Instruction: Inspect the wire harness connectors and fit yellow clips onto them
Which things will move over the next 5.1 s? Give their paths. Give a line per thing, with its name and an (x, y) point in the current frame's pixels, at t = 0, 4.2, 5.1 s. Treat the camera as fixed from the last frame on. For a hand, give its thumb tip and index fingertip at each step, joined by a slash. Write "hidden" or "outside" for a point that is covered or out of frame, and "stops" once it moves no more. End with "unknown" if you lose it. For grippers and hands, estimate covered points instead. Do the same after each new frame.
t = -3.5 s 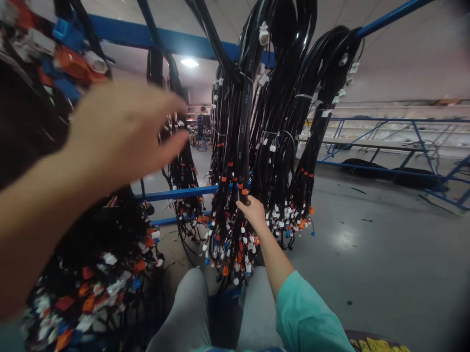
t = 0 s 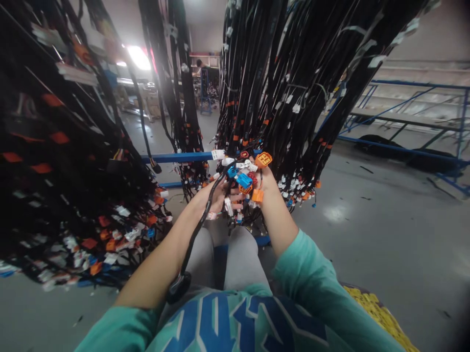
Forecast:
black wire harness with coloured connectors: (239, 171) (255, 192) (245, 189)
left hand: (225, 178)/(240, 181) (264, 185)/(262, 188) (248, 180)/(249, 184)

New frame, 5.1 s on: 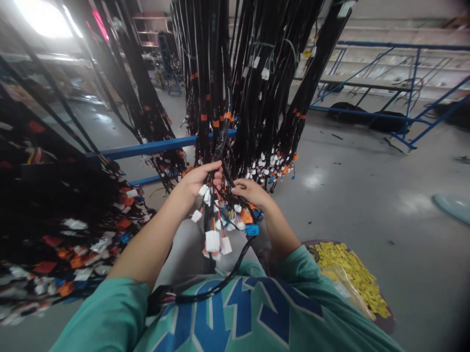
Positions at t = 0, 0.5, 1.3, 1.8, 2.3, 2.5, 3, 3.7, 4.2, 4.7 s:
black wire harness with coloured connectors: (219, 176) (217, 170) (229, 163) (229, 162) (229, 164) (213, 168) (180, 175) (229, 171) (269, 153) (242, 120)
left hand: (221, 166)/(221, 171) (210, 142)/(213, 148) (224, 136)/(226, 139) (223, 139)/(226, 141) unknown
right hand: (231, 191)/(232, 191) (232, 185)/(223, 167) (253, 166)/(251, 162) (260, 174)/(252, 163) (258, 175)/(248, 167) (239, 211)/(231, 199) (217, 204)/(216, 194) (206, 202)/(208, 191) (251, 196)/(250, 180) (181, 146)/(201, 125)

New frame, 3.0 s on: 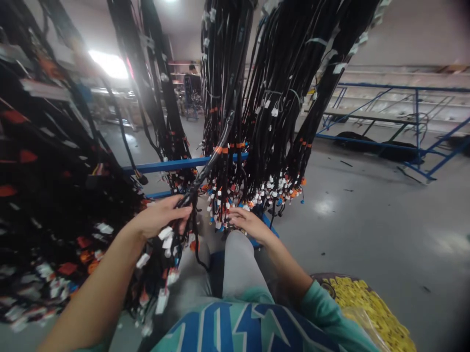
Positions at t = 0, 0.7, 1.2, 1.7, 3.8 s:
black wire harness with coloured connectors: (195, 191) (240, 190) (279, 175) (255, 146) (233, 144)
left hand: (196, 212)/(189, 213) (215, 217)/(211, 214) (237, 206)/(241, 205) (259, 267)/(251, 227) unknown
right hand: (230, 219)/(229, 210) (226, 214)/(227, 204) (267, 209)/(266, 197) (232, 170)/(238, 156) (241, 256)/(238, 255)

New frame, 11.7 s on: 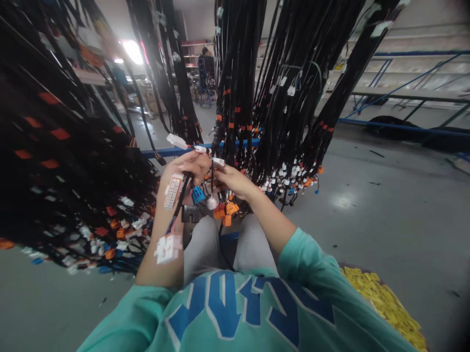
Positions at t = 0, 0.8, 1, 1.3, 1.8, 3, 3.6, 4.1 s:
black wire harness with coloured connectors: (211, 176) (215, 176) (216, 177) (224, 178) (234, 175) (234, 182) (234, 184) (235, 187)
left hand: (196, 152)/(194, 152) (203, 156)/(201, 153) (210, 159)/(207, 157) (220, 163)/(219, 160) (230, 158)/(229, 157) (229, 169)/(245, 171) (232, 181)/(244, 177) (235, 185)/(242, 179)
right hand: (213, 172)/(209, 165) (230, 179)/(224, 171) (231, 177)/(223, 174) (234, 176)/(225, 175) (243, 178)/(235, 175) (250, 181)/(241, 179) (249, 184)/(245, 181) (241, 190)/(239, 192)

